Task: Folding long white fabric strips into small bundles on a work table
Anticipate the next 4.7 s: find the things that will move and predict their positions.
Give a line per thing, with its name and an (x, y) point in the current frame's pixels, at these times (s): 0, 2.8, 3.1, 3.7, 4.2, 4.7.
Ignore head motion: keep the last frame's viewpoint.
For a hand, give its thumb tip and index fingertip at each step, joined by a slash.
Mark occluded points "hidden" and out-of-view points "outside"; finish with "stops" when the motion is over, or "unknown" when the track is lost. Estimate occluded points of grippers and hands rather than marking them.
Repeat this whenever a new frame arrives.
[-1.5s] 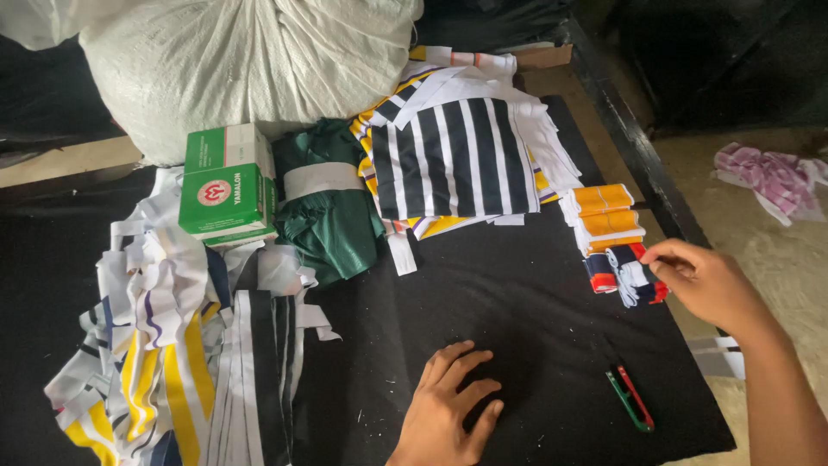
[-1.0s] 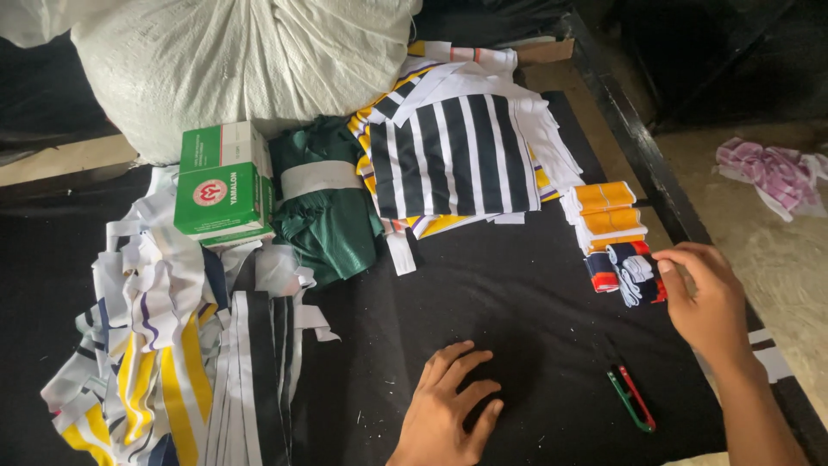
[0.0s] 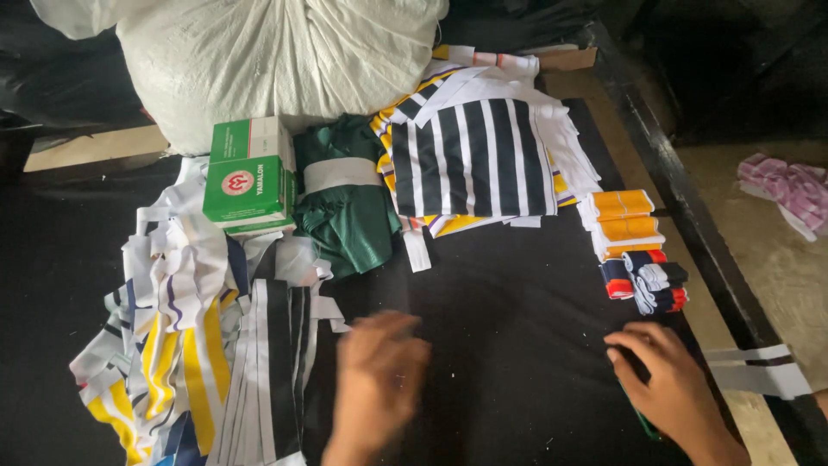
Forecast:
white and dark green fabric strip: hidden (527, 359) (512, 352) (568, 353) (601, 364) (537, 368)
left hand: (421, 352)/(424, 348) (473, 337)/(485, 316) (511, 363)/(512, 343) (560, 408)/(527, 364) unknown
right hand: (613, 355)/(607, 341) (602, 378)/(595, 303) (551, 375)/(539, 354) (580, 352)/(559, 339) (633, 312)/(606, 290) (568, 320)/(563, 329)

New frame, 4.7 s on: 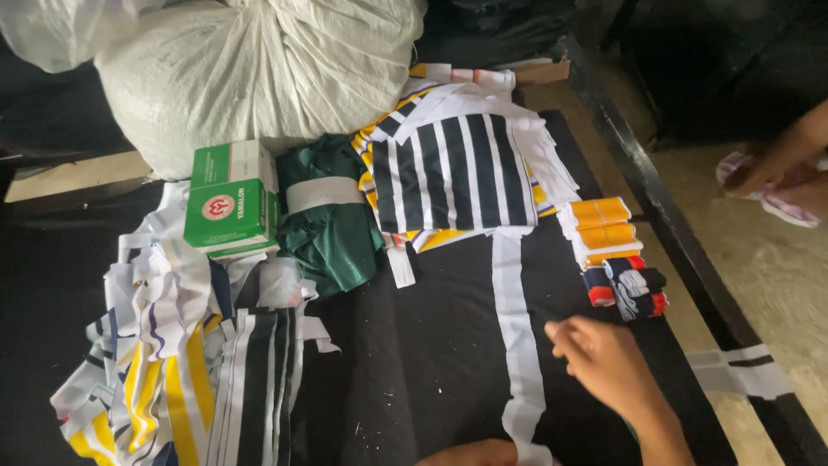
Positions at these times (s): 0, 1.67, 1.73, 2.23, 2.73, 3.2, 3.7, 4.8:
white and dark green fabric strip: (524, 375) (519, 383) (519, 383) (519, 378) (511, 352) (510, 353) (514, 360) (515, 366)
left hand: (586, 442)/(598, 439) (513, 428)/(522, 430) (515, 438)/(520, 444) (511, 448)/(507, 453) (522, 458)/outside (525, 458)/outside unknown

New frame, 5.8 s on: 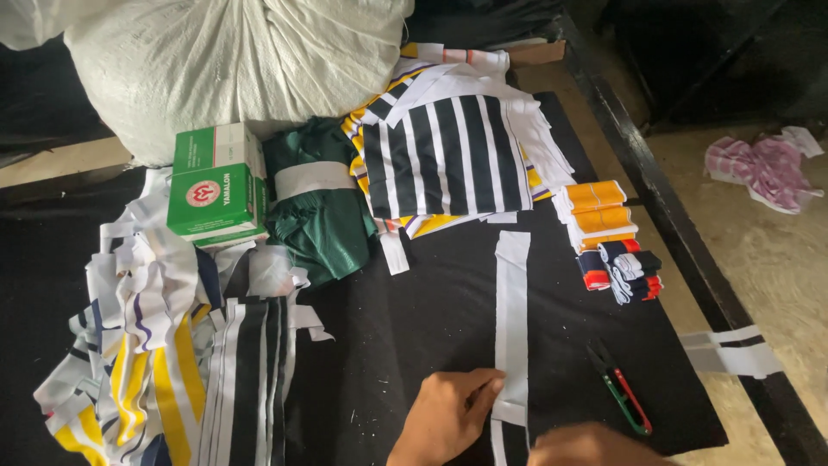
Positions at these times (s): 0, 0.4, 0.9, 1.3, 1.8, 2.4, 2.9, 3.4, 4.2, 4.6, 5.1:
white and dark green fabric strip: (512, 369) (511, 337) (510, 329) (510, 327) (511, 367) (515, 329) (515, 327) (513, 356) (513, 347) stops
left hand: (498, 382)/(501, 396) (479, 371)/(495, 350) (487, 375)/(494, 357) (479, 377)/(495, 337) (496, 371)/(505, 352) (502, 374)/(499, 364) (501, 365)/(508, 352) (512, 394)/(506, 389) (500, 376)/(510, 356) (500, 360)/(502, 357) (506, 375)/(506, 346)
right hand: outside (525, 352)/(526, 349) (521, 329)/(520, 306) (510, 413)/(508, 406) outside (532, 323)/(531, 318) (529, 303)/(530, 291) (520, 403)/(521, 398) (524, 345)/(523, 331) (518, 360)/(517, 346) (516, 368)/(511, 355)

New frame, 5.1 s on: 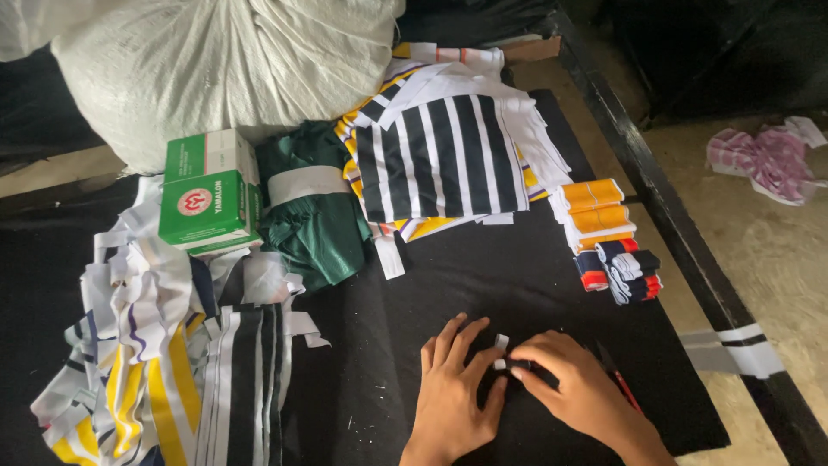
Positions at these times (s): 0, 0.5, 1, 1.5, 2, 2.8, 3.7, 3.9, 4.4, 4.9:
white and dark green fabric strip: (507, 352) (510, 351) (512, 353) (514, 355) (514, 372) (507, 352) (498, 346) (506, 390) (500, 379) (500, 372)
left hand: (505, 380)/(504, 350) (499, 358)/(492, 336) (500, 362)/(492, 340) (500, 365)/(496, 351) (505, 376)/(497, 361) (506, 369)/(498, 347) (496, 374)/(484, 330) (508, 386)/(505, 355) (504, 384)/(499, 371) (497, 373)/(488, 368)
right hand: (515, 371)/(510, 358) (520, 360)/(512, 334) (521, 355)/(516, 341) (522, 358)/(513, 337) (522, 371)/(513, 365) (522, 360)/(517, 341) (516, 358)/(515, 356) (522, 385)/(518, 376) (516, 377)/(516, 376) (510, 382)/(505, 342)

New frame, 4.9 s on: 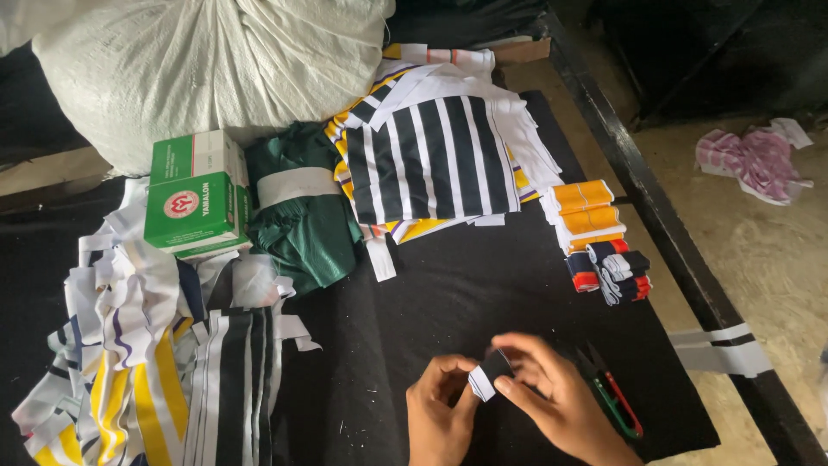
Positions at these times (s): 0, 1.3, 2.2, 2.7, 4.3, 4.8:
white and dark green fabric strip: (489, 375) (587, 330) (619, 316) (632, 318) stops
white and dark green fabric strip: hidden hidden hidden (229, 363) (450, 348) (412, 396)
left hand: (486, 376)/(478, 371) (515, 388)/(512, 369) (442, 369)/(444, 361) (238, 357)/(223, 340) (414, 367)/(448, 300) (511, 415)/(522, 395)
right hand: (499, 385)/(494, 345) (602, 344)/(598, 333) (620, 328)/(611, 301) (481, 377)/(468, 369) unknown

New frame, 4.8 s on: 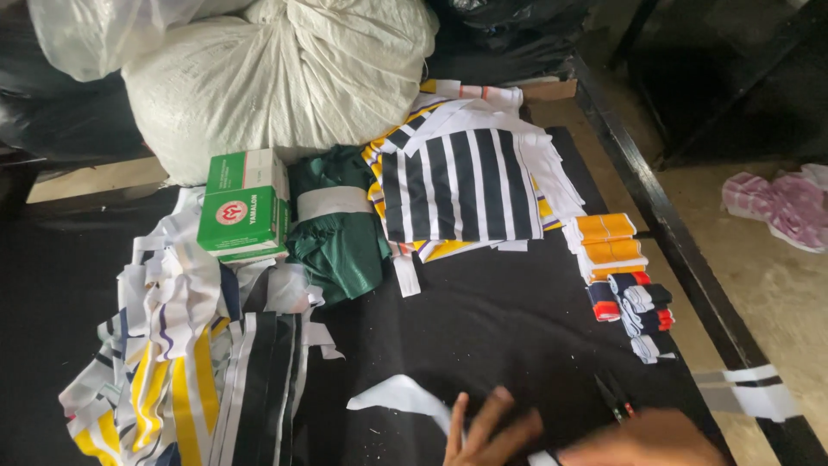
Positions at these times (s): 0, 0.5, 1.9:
white and dark green fabric strip: (433, 409) (505, 399) (511, 363)
left hand: (531, 436)/(542, 417) (517, 433)/(516, 443) (502, 415)/(517, 373)
right hand: (577, 456)/outside (564, 310)/(569, 270) (535, 346)/(520, 329)

